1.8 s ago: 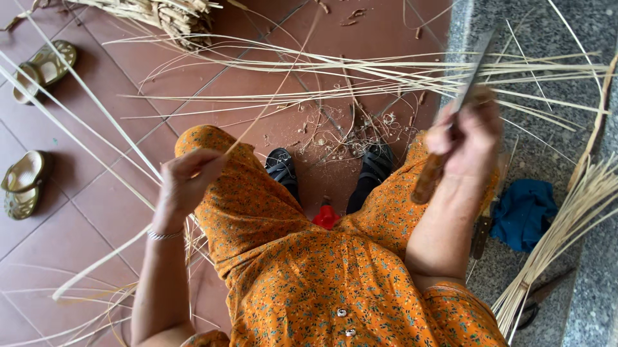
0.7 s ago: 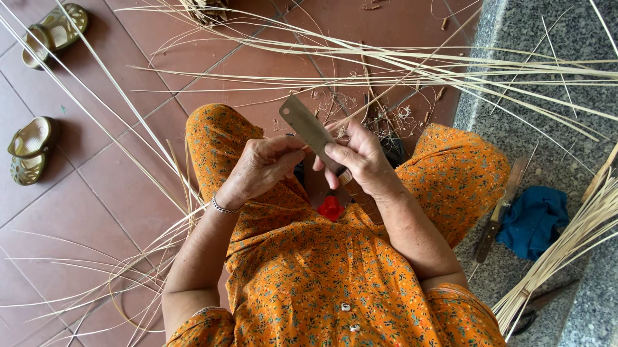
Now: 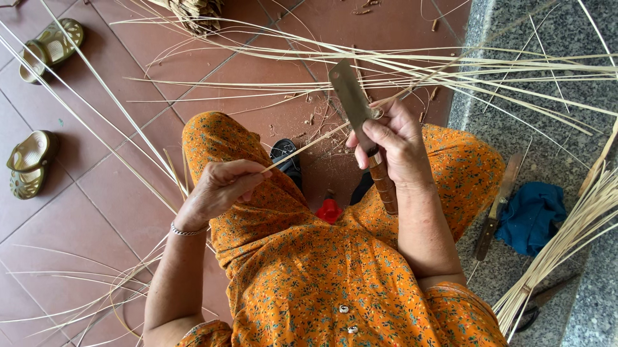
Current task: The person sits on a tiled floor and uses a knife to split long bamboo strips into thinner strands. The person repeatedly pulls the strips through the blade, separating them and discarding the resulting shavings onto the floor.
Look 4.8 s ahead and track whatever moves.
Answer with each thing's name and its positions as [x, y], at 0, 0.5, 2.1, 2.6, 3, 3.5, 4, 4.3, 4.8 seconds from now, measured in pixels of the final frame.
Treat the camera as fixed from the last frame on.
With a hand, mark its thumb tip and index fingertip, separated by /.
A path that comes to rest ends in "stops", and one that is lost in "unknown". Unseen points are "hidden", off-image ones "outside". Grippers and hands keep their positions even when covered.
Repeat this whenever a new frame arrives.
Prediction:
wooden-handled cleaver knife: [366, 140] [345, 151] [473, 110] [462, 109] [446, 106] [427, 102] [413, 85] [406, 104] [373, 155]
thin bamboo strip: [309, 146] [304, 146] hidden hidden hidden [86, 251] [145, 289] [145, 296] hidden
left hand: [260, 177]/[268, 173] [293, 158]/[295, 149] [109, 147]/[113, 147] outside outside outside outside [29, 332]/[25, 328] [230, 71]/[230, 61]
right hand: [366, 123]/[365, 110] [347, 133]/[345, 124] [494, 90]/[492, 87] [478, 73]/[470, 78] unknown

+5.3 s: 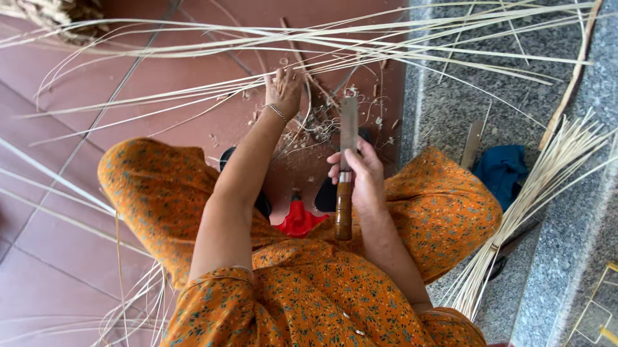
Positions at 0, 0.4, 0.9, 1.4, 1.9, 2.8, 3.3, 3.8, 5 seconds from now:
wooden-handled cleaver knife: [346, 170] [350, 165] [318, 188] [289, 213] [271, 232] [268, 228] [280, 217] [277, 224] [288, 211]
thin bamboo strip: hidden [296, 72] [184, 201] [255, 202] [276, 190] [282, 185] [283, 184] [280, 190] [269, 205]
left hand: [293, 100]/[299, 78] [287, 81]/[296, 75] [257, 164]/[255, 163] [231, 228]/[231, 219] [246, 222]/[253, 214] [244, 230]/[252, 217] [242, 238]/[251, 229] [244, 240]/[252, 231] [224, 251]/[235, 243]
right hand: [350, 150]/[347, 135] [357, 147]/[353, 128] [319, 176]/[306, 146] [285, 203]/[276, 183] [269, 227]/[259, 211] [265, 226]/[260, 215] [277, 212]/[275, 206] [274, 217]/[271, 208] [286, 201]/[285, 192]

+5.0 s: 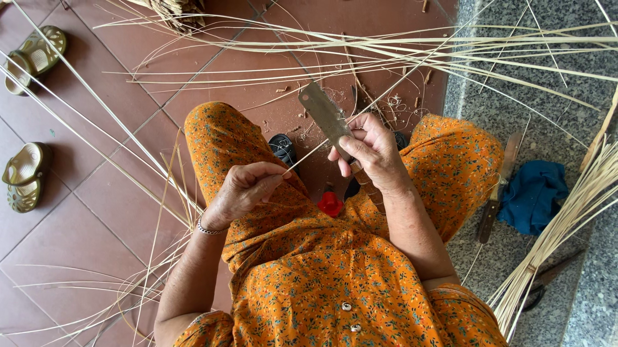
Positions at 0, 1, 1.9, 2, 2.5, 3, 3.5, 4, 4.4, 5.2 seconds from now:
wooden-handled cleaver knife: [345, 147] [358, 139] [361, 138] [363, 137] [350, 142] [352, 146] [358, 143] [377, 135] [354, 145] [383, 137]
thin bamboo strip: [328, 141] [332, 128] [328, 131] [326, 130] [315, 135] [313, 142] [303, 144] [286, 143] [252, 166] [229, 171]
left hand: [280, 178]/[289, 175] [255, 169]/[260, 153] [270, 162]/[274, 156] [261, 164]/[265, 157] [300, 149]/[302, 137] [306, 149]/[307, 143] [291, 154]/[292, 149] [267, 153]/[268, 147] [322, 138]/[323, 132] [288, 148]/[284, 145]
right hand: [346, 137]/[346, 130] [356, 123]/[357, 119] [360, 124]/[362, 118] [363, 122]/[365, 116] [351, 128]/[353, 123] [353, 133]/[354, 127] [358, 129]/[359, 124] [378, 120]/[379, 114] [355, 130]/[355, 124] [387, 121]/[388, 117]

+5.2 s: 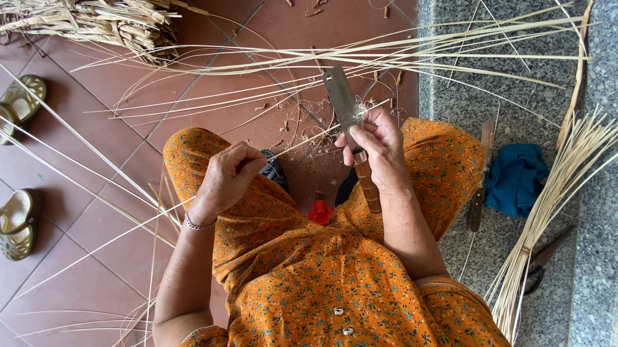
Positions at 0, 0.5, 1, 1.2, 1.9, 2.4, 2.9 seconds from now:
wooden-handled cleaver knife: [354, 141] [367, 140] [360, 140] [342, 150] [376, 133] [360, 142] [351, 146]
thin bamboo strip: [208, 193] [187, 200] [187, 194] [189, 192] [177, 195] [178, 182] hidden
left hand: [263, 163]/[260, 160] [249, 162]/[247, 158] [255, 160]/[252, 156] [258, 160]/[255, 157] [241, 162]/[238, 158] [280, 168]/[280, 154] [212, 139]/[223, 128]
right hand: [355, 124]/[356, 120] [370, 124]/[369, 105] [356, 126]/[352, 111] [338, 134]/[333, 124] [378, 116]/[374, 96] [364, 124]/[359, 107] [356, 131]/[347, 99]

